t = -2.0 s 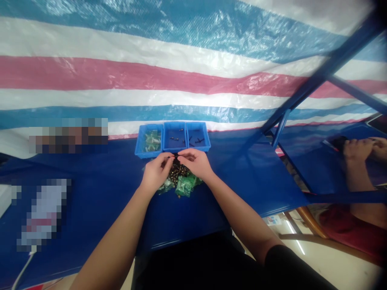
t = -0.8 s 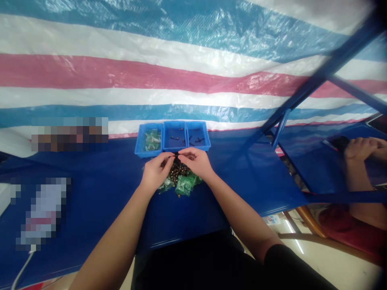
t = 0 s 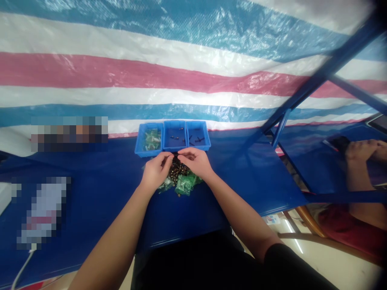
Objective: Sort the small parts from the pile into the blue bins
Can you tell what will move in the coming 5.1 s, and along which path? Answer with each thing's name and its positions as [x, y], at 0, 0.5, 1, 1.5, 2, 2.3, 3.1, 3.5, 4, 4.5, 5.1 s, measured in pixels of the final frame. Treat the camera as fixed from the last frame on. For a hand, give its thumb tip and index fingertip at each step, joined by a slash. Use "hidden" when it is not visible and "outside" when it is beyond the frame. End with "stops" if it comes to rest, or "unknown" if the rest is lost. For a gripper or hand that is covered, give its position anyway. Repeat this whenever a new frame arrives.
small black connector part: [175, 154] [176, 154] [177, 154] [179, 155] [177, 153] [192, 146] hidden hidden hidden hidden hidden
left hand: [172, 159]/[172, 157] [171, 158]/[172, 156] [173, 161]/[176, 156] [175, 162]/[177, 155] [174, 160]/[174, 152] [172, 160]/[174, 155] [172, 159]/[173, 154] [171, 159]/[173, 154] [173, 160]/[173, 158] [187, 150]/[185, 152] [197, 149]/[195, 152]
right hand: [179, 157]/[178, 154] [179, 157]/[178, 154] [179, 157]/[178, 154] [177, 159]/[177, 159] [180, 156]/[179, 154] [193, 143]/[193, 141] [179, 164]/[175, 159] [179, 163]/[178, 161] [182, 151]/[183, 149] [154, 181]/[146, 177] [143, 204]/[145, 203]

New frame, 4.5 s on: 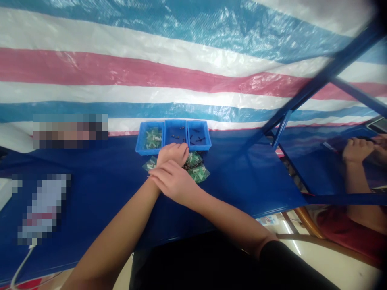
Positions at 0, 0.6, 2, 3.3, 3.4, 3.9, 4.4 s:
left hand: [187, 150]/[186, 151] [198, 149]/[196, 151] [176, 159]/[176, 155] [173, 157]/[173, 155] stops
right hand: [154, 179]/[147, 175] [143, 203]/[145, 201] [179, 156]/[178, 154] stops

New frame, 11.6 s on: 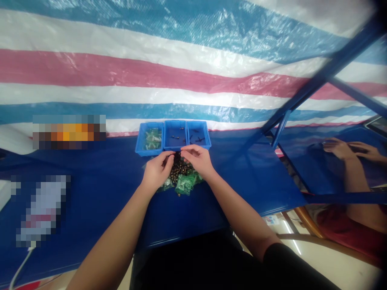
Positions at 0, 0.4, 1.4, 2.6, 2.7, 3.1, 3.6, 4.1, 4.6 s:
left hand: [173, 158]/[174, 154] [173, 159]/[175, 155] [173, 158]/[175, 155] [180, 163]/[178, 156] [179, 163]/[178, 157] [175, 160]/[176, 156] stops
right hand: [182, 153]/[181, 150] [196, 142]/[195, 135] [182, 166]/[181, 160] [182, 155]/[180, 155] [182, 155]/[180, 155] stops

